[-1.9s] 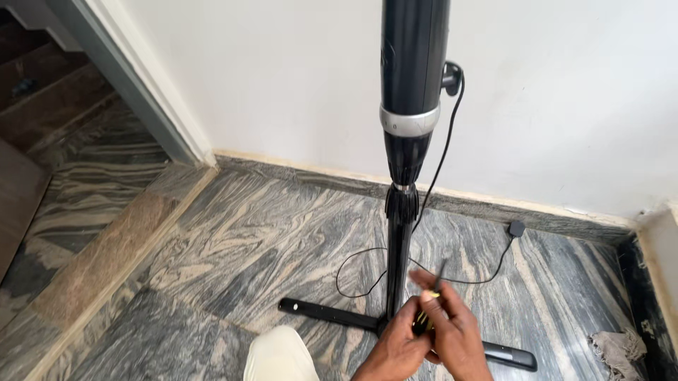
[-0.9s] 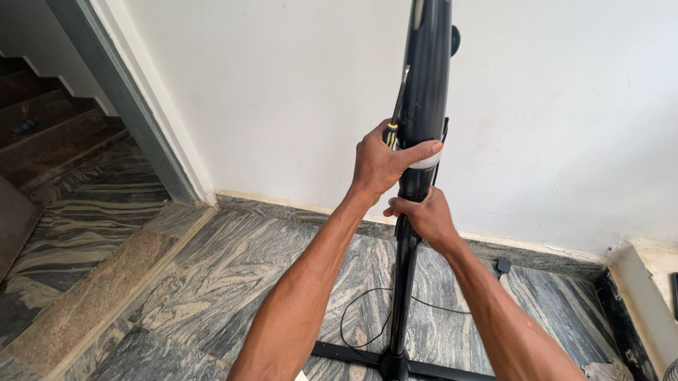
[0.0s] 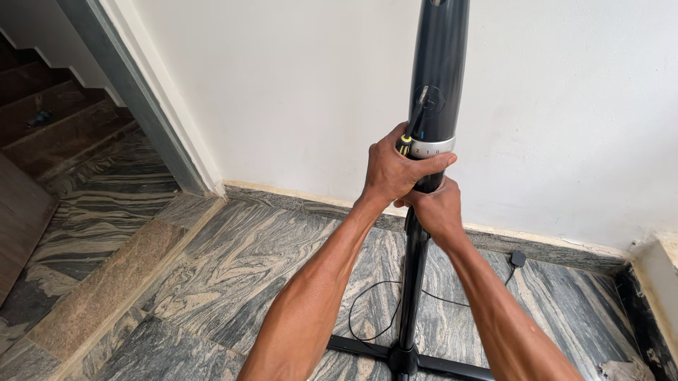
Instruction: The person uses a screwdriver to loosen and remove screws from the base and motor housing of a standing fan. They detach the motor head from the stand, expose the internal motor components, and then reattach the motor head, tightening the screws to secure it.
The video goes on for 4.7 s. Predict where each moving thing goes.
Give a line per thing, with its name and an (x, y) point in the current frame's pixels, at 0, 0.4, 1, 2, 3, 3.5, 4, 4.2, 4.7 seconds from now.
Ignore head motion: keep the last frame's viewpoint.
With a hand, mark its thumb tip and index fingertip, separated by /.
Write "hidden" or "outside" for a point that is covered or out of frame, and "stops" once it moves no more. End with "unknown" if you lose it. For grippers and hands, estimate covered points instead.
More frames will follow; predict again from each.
black standing fan: (431, 147) (433, 146) (435, 141) (428, 148) (429, 136) (428, 135) (426, 134) (425, 136) (428, 148)
black and yellow screwdriver: (409, 131) (409, 132) (364, 340) hidden hidden hidden hidden hidden hidden
left hand: (450, 159)/(433, 138) (452, 161)/(434, 139) (380, 348)/(365, 349) (459, 157)/(432, 137) (459, 140)/(435, 123) (457, 136)/(432, 118) (456, 136)/(433, 120) (458, 135)/(432, 117) (403, 165)/(410, 153)
right hand: (401, 195)/(404, 190) (405, 200)/(407, 194) (400, 187)/(410, 186) (404, 180)/(418, 183) (405, 201)/(411, 201) (399, 185)/(414, 195) (402, 197)/(408, 198) (400, 194)/(406, 196) (408, 176)/(428, 161)

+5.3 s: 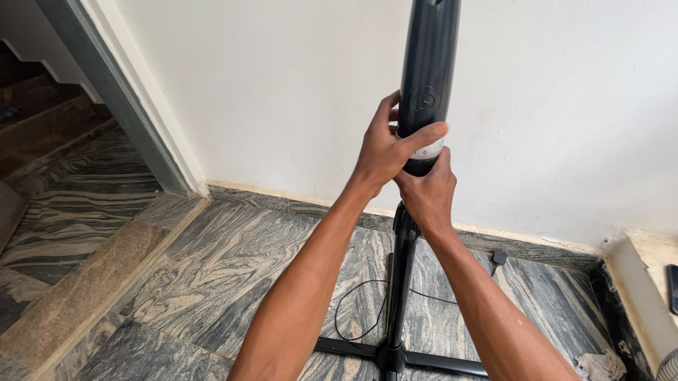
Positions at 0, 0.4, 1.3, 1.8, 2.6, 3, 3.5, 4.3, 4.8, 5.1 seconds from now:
black standing fan: (424, 148) (418, 130) (412, 135) (410, 134) (421, 146) (417, 148) (415, 152) stops
left hand: (438, 133)/(408, 99) (443, 138)/(418, 112) (438, 140)/(413, 114) (439, 140)/(412, 111) (466, 150)/(388, 118) (432, 158)/(378, 121) (392, 150)/(391, 123) (421, 197)/(420, 182) (427, 201)/(422, 187) (424, 202)/(417, 184)
right hand: (395, 164)/(419, 155) (393, 170)/(409, 160) (387, 185)/(396, 202) (389, 197)/(395, 193) (401, 184)/(410, 166) (400, 189)/(410, 166) (396, 183)/(410, 163) (426, 128)/(437, 103) (418, 118)/(426, 95) (413, 121)/(425, 101)

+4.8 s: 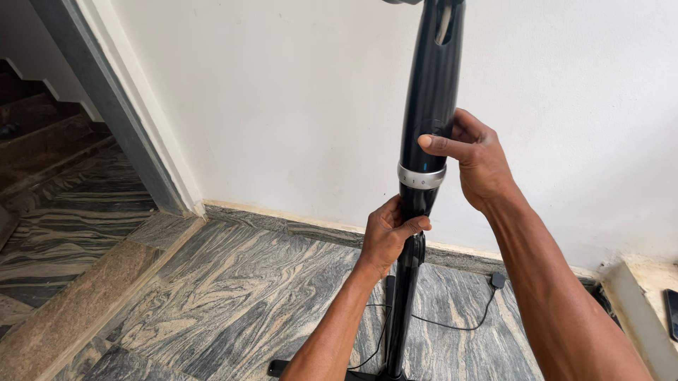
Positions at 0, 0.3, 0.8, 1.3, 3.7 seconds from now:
black standing fan: (421, 177) (419, 178) (413, 262) (413, 262) (430, 205)
left hand: (430, 220)/(424, 207) (426, 222)/(419, 204) (336, 322)/(335, 323) outside (457, 154)/(406, 123)
right hand: (421, 143)/(428, 122) (417, 146)/(426, 127) (461, 281)/(464, 273) (432, 328)/(436, 324) (446, 283)/(445, 293)

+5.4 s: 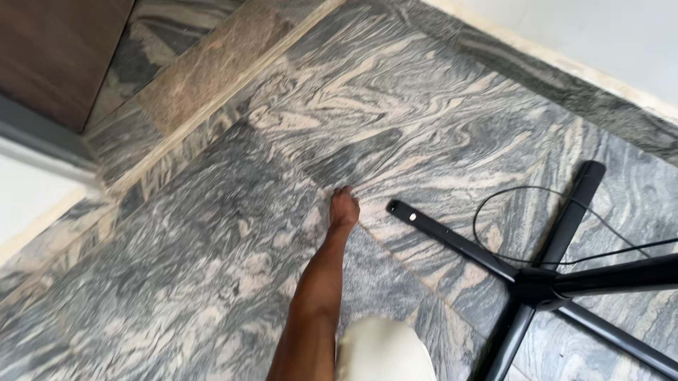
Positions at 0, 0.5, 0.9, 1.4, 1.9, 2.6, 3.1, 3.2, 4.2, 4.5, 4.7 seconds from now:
left hand: (357, 198)/(352, 189) (413, 150)/(409, 151) unknown

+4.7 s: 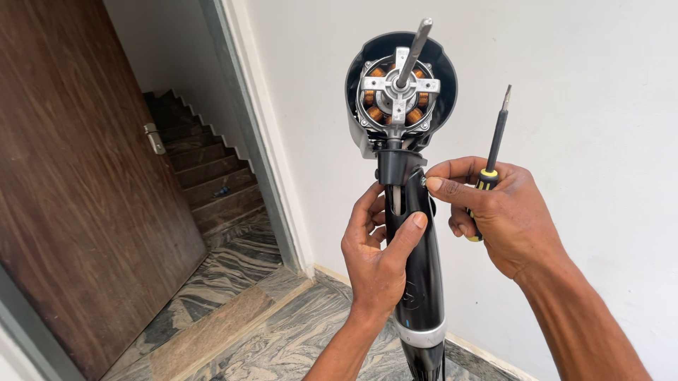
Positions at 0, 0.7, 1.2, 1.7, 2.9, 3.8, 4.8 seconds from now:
black standing fan: (420, 291) (418, 306) (416, 254) stops
black and yellow screwdriver: (490, 169) (488, 193) (517, 234) (537, 292) (524, 306) (509, 309) (508, 316)
small silver nut: (425, 181) (421, 193) (455, 214) (459, 271) (430, 282) (433, 289) (436, 296)
left hand: (418, 219)/(388, 185) (413, 232)/(387, 193) (408, 244)/(386, 212) (454, 280)/(458, 262) (418, 281)/(440, 291) (415, 283)/(435, 305) (419, 289)/(438, 309)
right hand: (433, 184)/(435, 182) (426, 198)/(434, 198) (467, 219)/(458, 228) (481, 272)/(470, 279) (453, 291)/(453, 284) (440, 297)/(441, 286) (443, 305)/(445, 292)

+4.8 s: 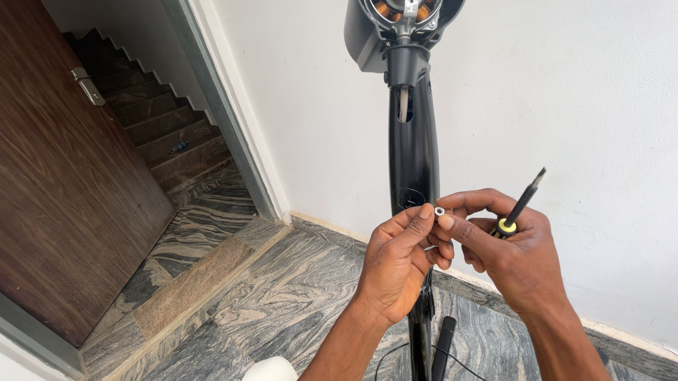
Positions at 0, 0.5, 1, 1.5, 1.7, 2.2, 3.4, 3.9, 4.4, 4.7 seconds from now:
black standing fan: (413, 182) (413, 182) (413, 182) (413, 182) (413, 182) (413, 182) (459, 157) (447, 166) (443, 173) (443, 177)
black and yellow screwdriver: (510, 221) (517, 233) (521, 231) (521, 231) (518, 229) (526, 225) (522, 80) (508, 101) (495, 111) (495, 110)
small silver nut: (440, 212) (450, 221) (458, 219) (457, 218) (454, 217) (463, 201) (445, 76) stops
left hand: (424, 206)/(443, 223) (436, 214)/(447, 230) (438, 221)/(449, 229) (439, 220)/(449, 227) (439, 218)/(447, 225) (459, 193)/(455, 202) (421, 108)/(400, 87) (421, 110)/(397, 86) stops
right hand: (447, 219)/(447, 209) (457, 231)/(457, 220) (463, 225)/(459, 219) (462, 226)/(459, 219) (457, 223)/(454, 216) (465, 209)/(465, 192) (451, 85)/(451, 82) (451, 84)/(455, 82) stops

